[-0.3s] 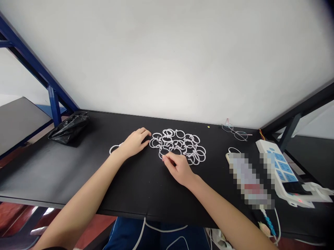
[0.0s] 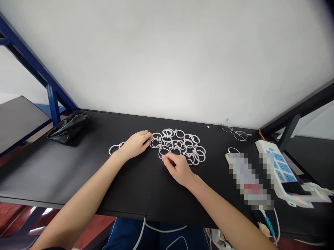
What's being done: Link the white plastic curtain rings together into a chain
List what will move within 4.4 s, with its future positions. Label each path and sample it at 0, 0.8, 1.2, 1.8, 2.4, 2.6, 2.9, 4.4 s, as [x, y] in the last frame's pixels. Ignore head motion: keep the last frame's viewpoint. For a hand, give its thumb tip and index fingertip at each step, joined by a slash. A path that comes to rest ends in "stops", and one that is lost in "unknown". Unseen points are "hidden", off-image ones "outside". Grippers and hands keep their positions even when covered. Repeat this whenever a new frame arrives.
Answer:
left hand: [151, 140]/[153, 141] [154, 141]/[156, 139] [154, 141]/[157, 140] [154, 141]/[159, 139] [151, 141]/[159, 140] [152, 141]/[158, 141] [155, 141]/[158, 141] [158, 140]/[154, 145]
right hand: [164, 158]/[169, 167] [164, 158]/[167, 167] [164, 158]/[168, 167] [163, 159]/[167, 167] [162, 159]/[168, 169] [162, 159]/[167, 169] [162, 160]/[166, 168] [159, 165]/[158, 167]

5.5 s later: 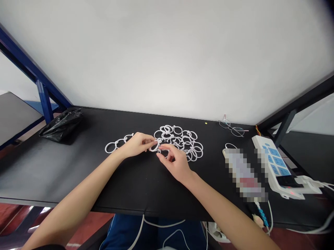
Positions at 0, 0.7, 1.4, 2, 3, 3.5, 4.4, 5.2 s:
white plastic curtain ring: [154, 146] [158, 148] [159, 147] [157, 146] [157, 148] [157, 148] [157, 147] [142, 132]
left hand: [158, 143]/[156, 148] [161, 148]/[160, 150] [163, 146]/[165, 149] [165, 144]/[163, 150] [166, 148]/[162, 154] [166, 147]/[162, 154] [166, 146]/[162, 153] [151, 133]/[143, 132]
right hand: [159, 155]/[159, 148] [163, 151]/[160, 149] [166, 150]/[164, 152] [167, 150]/[168, 158] [166, 154]/[169, 164] [166, 153]/[172, 163] [167, 152]/[171, 162] [165, 153]/[170, 162]

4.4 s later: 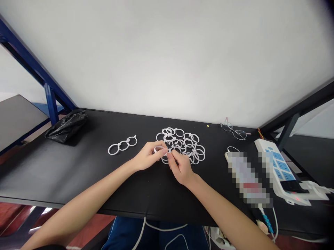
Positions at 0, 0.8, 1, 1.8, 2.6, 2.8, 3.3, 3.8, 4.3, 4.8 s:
white plastic curtain ring: [160, 149] [144, 134] [143, 138] [143, 138] hidden hidden hidden hidden [141, 138] [141, 138]
white plastic curtain ring: [157, 148] [157, 148] [157, 148] [157, 148] [156, 148] [156, 148] [156, 148] [157, 147] [161, 147] [163, 147]
left hand: [168, 149]/[164, 155] [153, 135]/[146, 134] [151, 139]/[144, 136] [146, 138]/[145, 134] [155, 144]/[156, 146] [155, 143]/[157, 146] [156, 141]/[156, 145] [156, 141]/[158, 144] [160, 145]/[165, 145] [160, 147]/[167, 149]
right hand: [169, 155]/[173, 165] [167, 155]/[172, 165] [167, 155]/[173, 165] [167, 156]/[169, 164] [167, 155]/[168, 163] [166, 156]/[168, 163] [166, 156]/[170, 164] [164, 158]/[169, 167] [167, 154]/[167, 149] [168, 153]/[167, 147]

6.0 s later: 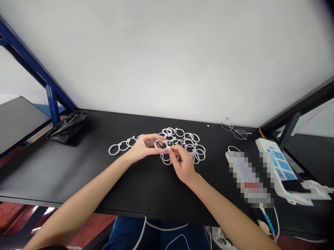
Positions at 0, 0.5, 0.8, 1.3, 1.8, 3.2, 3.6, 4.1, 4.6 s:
white plastic curtain ring: [161, 144] [161, 143] [160, 144] [161, 143] [161, 144] [160, 146] [159, 150] [158, 151] [157, 143]
left hand: [163, 152]/[166, 141] [163, 150]/[166, 141] [163, 150]/[166, 142] [164, 150]/[165, 144] [164, 150]/[166, 144] [165, 152]/[165, 146] [162, 158]/[164, 149] [160, 158]/[166, 149] [162, 147]/[158, 145]

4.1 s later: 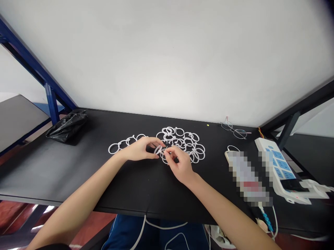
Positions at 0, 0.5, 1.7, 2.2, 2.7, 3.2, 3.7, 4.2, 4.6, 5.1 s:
white plastic curtain ring: [158, 150] [156, 141] [146, 139] [145, 139] [143, 140] [142, 139] stops
left hand: [159, 157]/[165, 147] [162, 146]/[158, 143] [150, 139]/[149, 139] [148, 139]/[148, 140] [146, 139]/[148, 140] [153, 142]/[158, 137] [156, 145]/[166, 141] [158, 146]/[166, 144] [156, 145]/[167, 145] [154, 145]/[166, 144]
right hand: [166, 153]/[165, 155] [167, 154]/[165, 157] [166, 153]/[165, 157] [166, 154]/[165, 157] [167, 153]/[165, 157] [166, 153]/[165, 157] [166, 154]/[164, 157] [166, 153]/[164, 157] [167, 152]/[165, 155] [164, 154]/[163, 146]

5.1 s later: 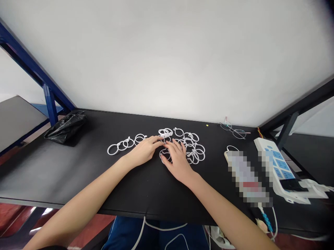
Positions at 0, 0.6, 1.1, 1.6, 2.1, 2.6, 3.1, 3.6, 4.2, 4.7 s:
white plastic curtain ring: [161, 141] [161, 142] [160, 146] [159, 143] [155, 141] [153, 139] [153, 137] [149, 137] [154, 143] [156, 142]
white plastic curtain ring: hidden hidden [162, 137] [160, 148] [160, 151] [157, 146] [155, 144] [155, 148] [156, 153] [163, 148]
left hand: [154, 146]/[165, 144] [154, 146]/[164, 145] [159, 148]/[165, 149] [160, 142]/[160, 144] [156, 142]/[153, 142] [155, 138]/[151, 139] [154, 138]/[152, 138] [152, 135]/[147, 138] [156, 140]/[152, 143] [160, 141]/[162, 145]
right hand: [163, 155]/[162, 147] [164, 153]/[167, 143] [164, 153]/[167, 143] [165, 151]/[165, 143] [166, 151]/[164, 145] [169, 149]/[166, 150] [170, 148]/[169, 152] [175, 147]/[170, 146] [164, 154]/[161, 151] [171, 147]/[169, 147]

